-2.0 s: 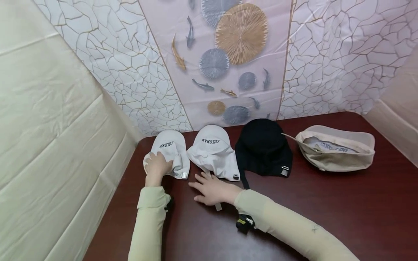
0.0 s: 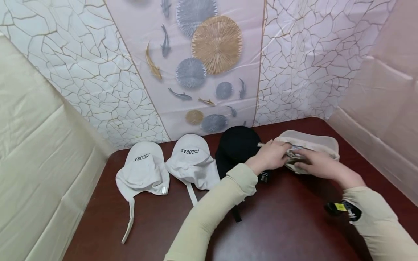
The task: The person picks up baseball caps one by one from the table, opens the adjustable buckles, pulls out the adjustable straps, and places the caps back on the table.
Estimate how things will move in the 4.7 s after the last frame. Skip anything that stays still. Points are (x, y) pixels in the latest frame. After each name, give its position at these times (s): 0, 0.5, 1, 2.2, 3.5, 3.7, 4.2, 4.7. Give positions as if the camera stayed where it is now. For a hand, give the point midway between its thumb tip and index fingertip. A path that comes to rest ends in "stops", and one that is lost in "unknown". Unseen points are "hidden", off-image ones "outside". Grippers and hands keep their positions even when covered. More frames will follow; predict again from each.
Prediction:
beige baseball cap: (306, 151) (309, 159) (307, 198) (282, 195) (278, 197) (278, 198) (281, 203) (277, 201)
left hand: (292, 154) (294, 170) (288, 218) (267, 175) (273, 177) (274, 179) (275, 182) (271, 179)
right hand: (296, 157) (296, 172) (295, 223) (285, 173) (278, 177) (280, 180) (284, 184) (284, 183)

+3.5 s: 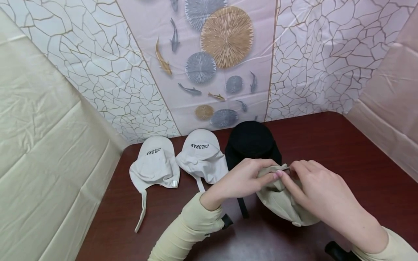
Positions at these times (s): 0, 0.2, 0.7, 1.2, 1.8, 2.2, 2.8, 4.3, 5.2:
beige baseball cap: (287, 196) (287, 197) (290, 202) (287, 200) (291, 196) (290, 202) (291, 204) (300, 208) (291, 213)
left hand: (284, 175) (284, 176) (286, 180) (282, 176) (280, 172) (282, 177) (284, 183) (287, 181) (290, 188)
right hand: (289, 175) (291, 178) (295, 183) (296, 181) (308, 172) (294, 182) (297, 186) (303, 183) (301, 196)

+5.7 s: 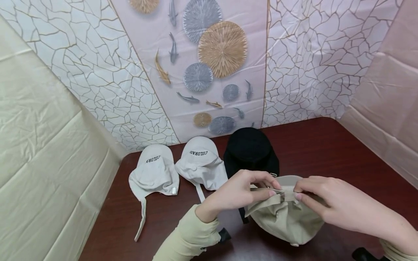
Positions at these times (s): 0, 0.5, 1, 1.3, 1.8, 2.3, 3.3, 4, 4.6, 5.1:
beige baseball cap: (287, 212) (285, 217) (287, 214) (285, 218) (287, 217) (286, 215) (286, 207) (276, 207) (273, 207) (279, 207)
left hand: (281, 190) (284, 191) (277, 191) (279, 190) (278, 193) (284, 195) (264, 189) (249, 202) (244, 229) (241, 209)
right hand: (301, 200) (289, 199) (303, 197) (294, 201) (301, 203) (294, 210) (341, 205) (306, 227) (297, 231) (316, 208)

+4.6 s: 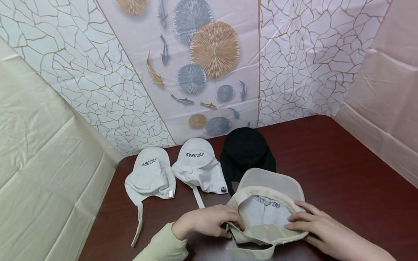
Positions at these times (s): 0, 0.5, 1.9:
beige baseball cap: (269, 208) (274, 208) (299, 221)
left hand: (241, 230) (237, 211) (250, 241)
right hand: (294, 231) (311, 208) (284, 184)

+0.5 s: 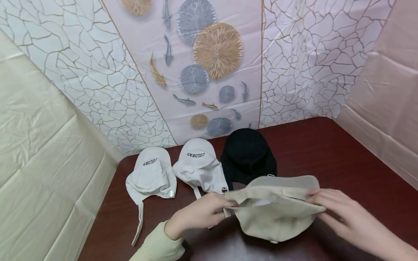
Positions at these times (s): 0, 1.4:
beige baseball cap: (276, 208) (301, 222)
left hand: (238, 211) (251, 241)
right hand: (313, 209) (286, 185)

